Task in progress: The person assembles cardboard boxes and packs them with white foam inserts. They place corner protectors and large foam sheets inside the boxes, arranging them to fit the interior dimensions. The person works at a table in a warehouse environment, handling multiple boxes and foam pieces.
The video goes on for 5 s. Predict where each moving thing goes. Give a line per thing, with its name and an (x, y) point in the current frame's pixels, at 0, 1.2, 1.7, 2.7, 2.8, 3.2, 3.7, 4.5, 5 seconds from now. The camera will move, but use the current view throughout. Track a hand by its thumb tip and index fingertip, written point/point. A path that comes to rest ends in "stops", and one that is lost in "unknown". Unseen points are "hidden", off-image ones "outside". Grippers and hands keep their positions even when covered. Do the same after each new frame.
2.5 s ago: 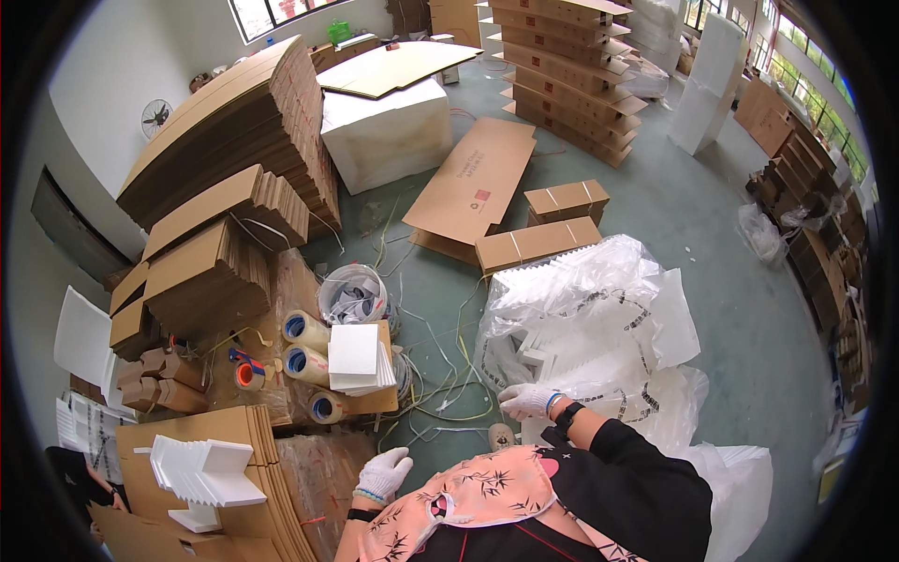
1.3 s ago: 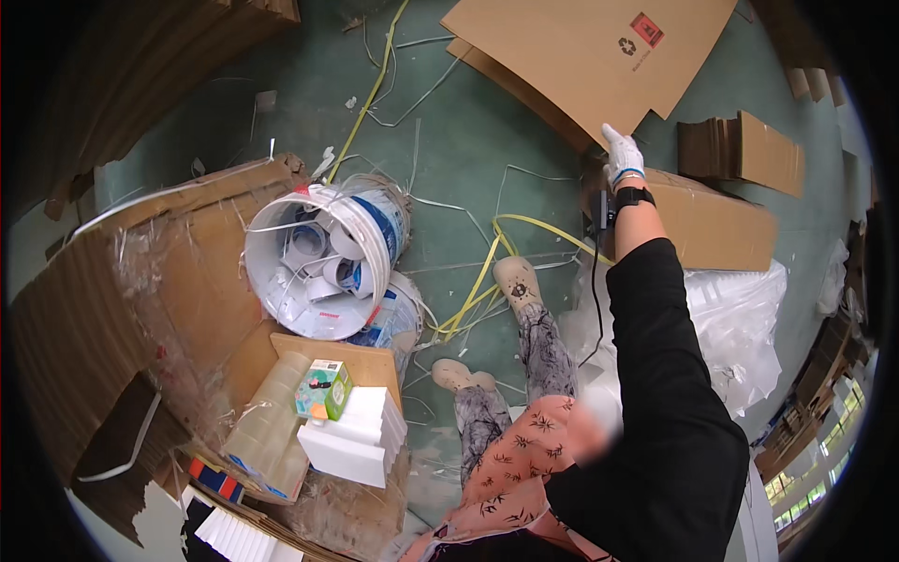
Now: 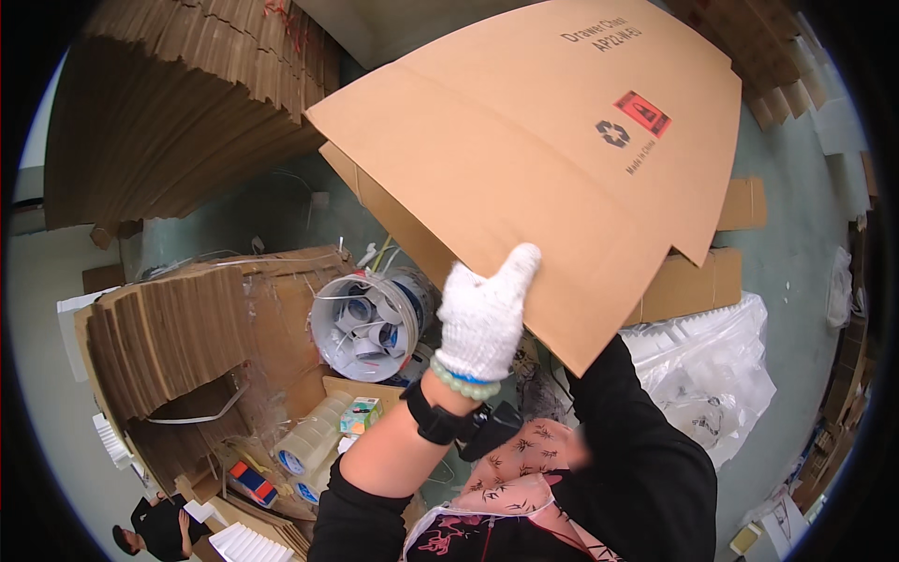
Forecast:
large printed cardboard box: (548, 162) outside outside outside outside outside outside outside outside
left hand: (530, 249)/(525, 246) outside outside outside outside outside outside outside outside
right hand: (565, 243)/(565, 247) outside outside (251, 558)/(246, 555) outside/(252, 558) outside outside outside (204, 490)/(185, 474)

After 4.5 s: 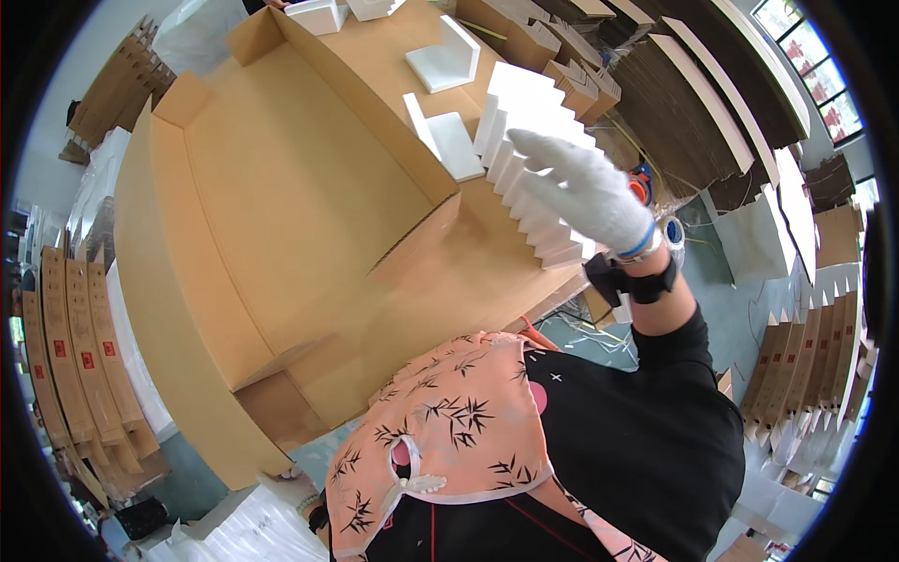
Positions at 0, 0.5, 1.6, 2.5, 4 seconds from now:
brown cardboard corner protectors: (601, 96) (601, 96) (596, 84) (577, 114) (280, 325)
left hand: (255, 472)/(270, 463) (291, 451)/(307, 435) (315, 452)/(330, 438) (310, 434)/(327, 420) (281, 320)/(274, 313)
right hand: (528, 179)/(520, 136) (610, 123)/(612, 102) (581, 115)/(582, 103) (585, 130)/(587, 109) (279, 317)/(299, 304)

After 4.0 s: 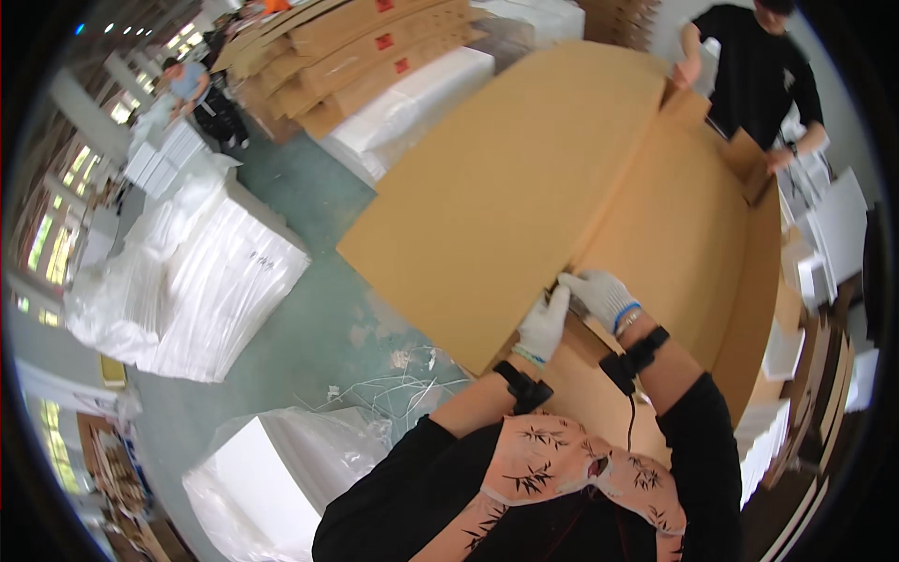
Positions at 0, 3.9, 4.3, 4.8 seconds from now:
cardboard end panel: hidden (605, 232) (613, 297) (633, 330)
left hand: (564, 287)/(561, 274) (534, 171)/(546, 173) (509, 275)/(518, 257) (508, 286)/(522, 260)
right hand: (563, 282)/(570, 294) (680, 345)/(678, 304) (693, 356)/(693, 340) (671, 384)/(694, 364)

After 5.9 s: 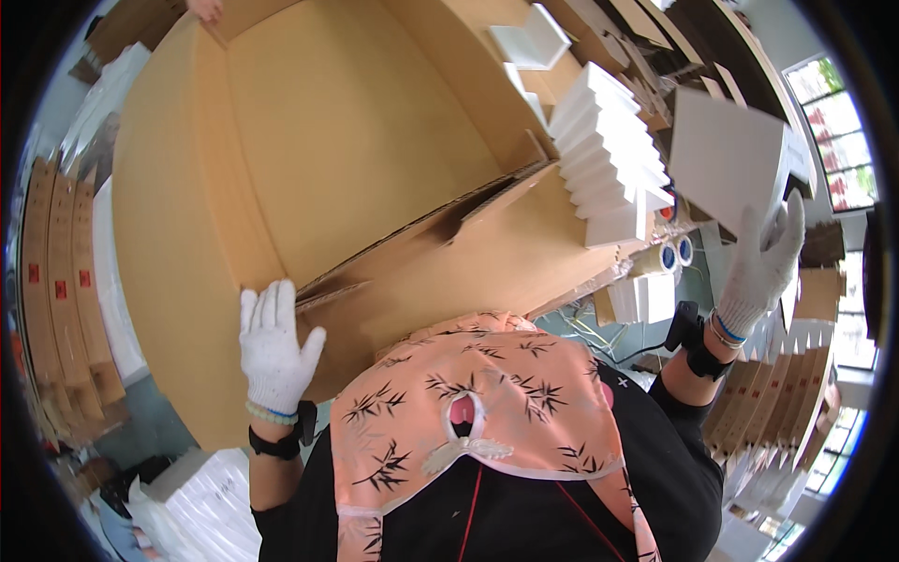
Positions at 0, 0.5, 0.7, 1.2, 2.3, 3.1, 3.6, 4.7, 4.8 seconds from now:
white foam corner protector: (716, 157) (249, 289) (256, 274) (260, 258) stops
white foam corner protector: (751, 166) (264, 254) (274, 237) (455, 150) (488, 137) stops
small square foam pad: (657, 295) (657, 295) (657, 295) (657, 295) (657, 295) (630, 299) (748, 208) (386, 205) (386, 205)
left hand: (313, 333)/(284, 282) (285, 344)/(262, 312) (281, 335)/(262, 307) (276, 340)/(258, 309) (432, 340)/(425, 327) (480, 336)/(461, 323) (408, 339)/(392, 324) (354, 354)/(346, 352) (354, 354)/(342, 352)
right hand: (745, 204)/(778, 187) (302, 277)/(269, 246) (280, 264)/(275, 217) (470, 149)/(455, 139) (702, 287)/(691, 289) (622, 313)/(617, 322) (737, 255)/(729, 243) (454, 228)/(418, 157) (544, 376)/(443, 290)

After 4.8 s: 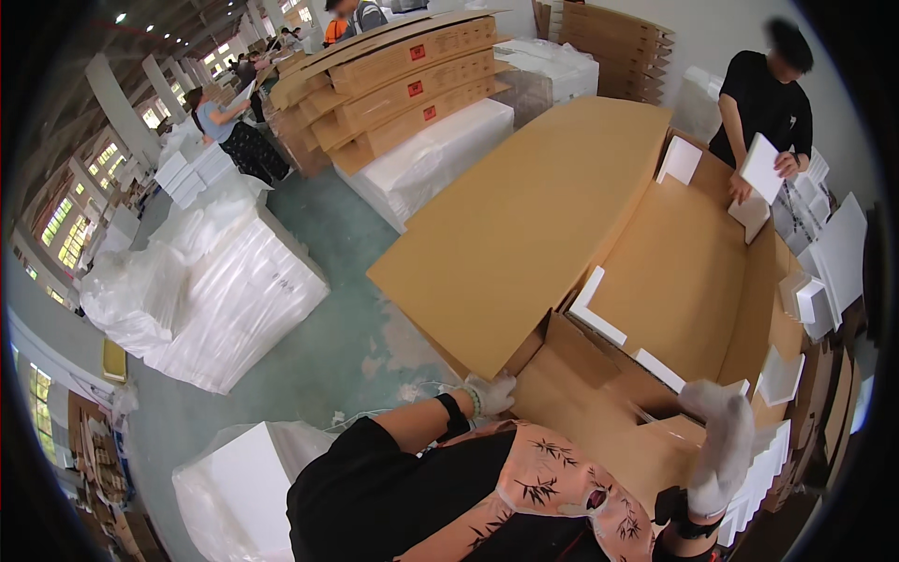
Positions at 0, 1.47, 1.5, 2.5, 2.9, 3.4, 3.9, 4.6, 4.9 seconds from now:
long creased cardboard strip: hidden hidden hidden hidden (828, 428) (695, 426) (712, 351) (692, 367) (677, 375)
left hand: (508, 398)/(502, 387) (545, 444)/(546, 406) (543, 444)/(543, 407) (571, 455)/(567, 423) (586, 457)/(581, 437) (413, 276)/(452, 265) (475, 260)/(481, 245) (632, 274)/(628, 240) (639, 303)/(623, 293)

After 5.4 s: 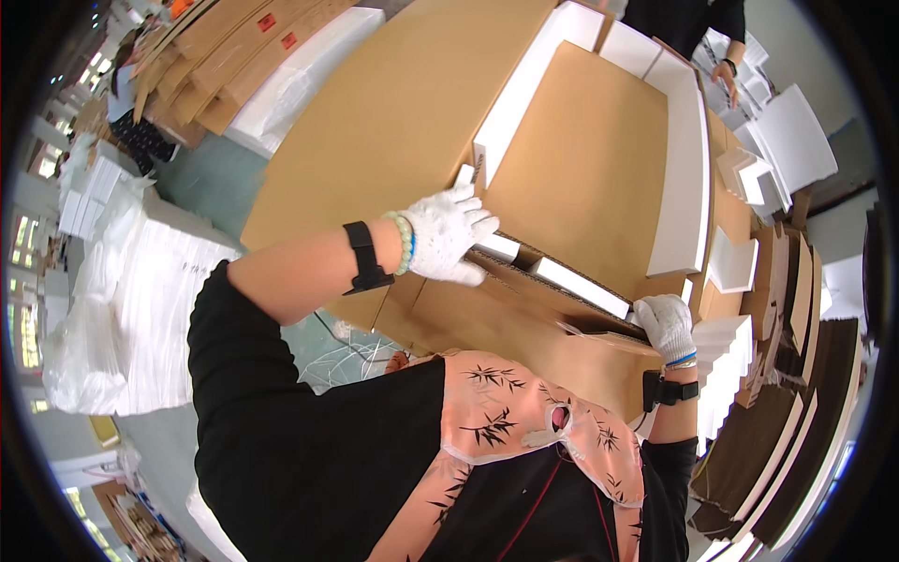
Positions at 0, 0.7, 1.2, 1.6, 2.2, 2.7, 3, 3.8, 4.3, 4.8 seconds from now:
long creased cardboard strip: (569, 270) (584, 249) stops
large white foam sheet: (238, 486) (238, 486) (238, 486) (241, 498) (244, 542) (221, 523) (360, 230) (826, 375) (823, 297) (648, 114)
left hand: (471, 254)/(499, 200) (386, 346)/(361, 310) (297, 459)/(276, 463) (294, 460)/(275, 455) (321, 497)/(306, 491) (345, 510)/(352, 493) (383, 469)/(390, 445) (546, 227)/(566, 192) (510, 221)/(510, 209) (503, 246)/(496, 231)
right hand: (640, 302)/(643, 310) (638, 264)/(638, 264) (615, 312)/(622, 288) (394, 443)/(382, 426) (298, 481)/(302, 484) (378, 444)/(375, 406) (650, 391)/(644, 348) (749, 476)/(757, 450) (768, 426)/(781, 419) (681, 293)/(698, 254)

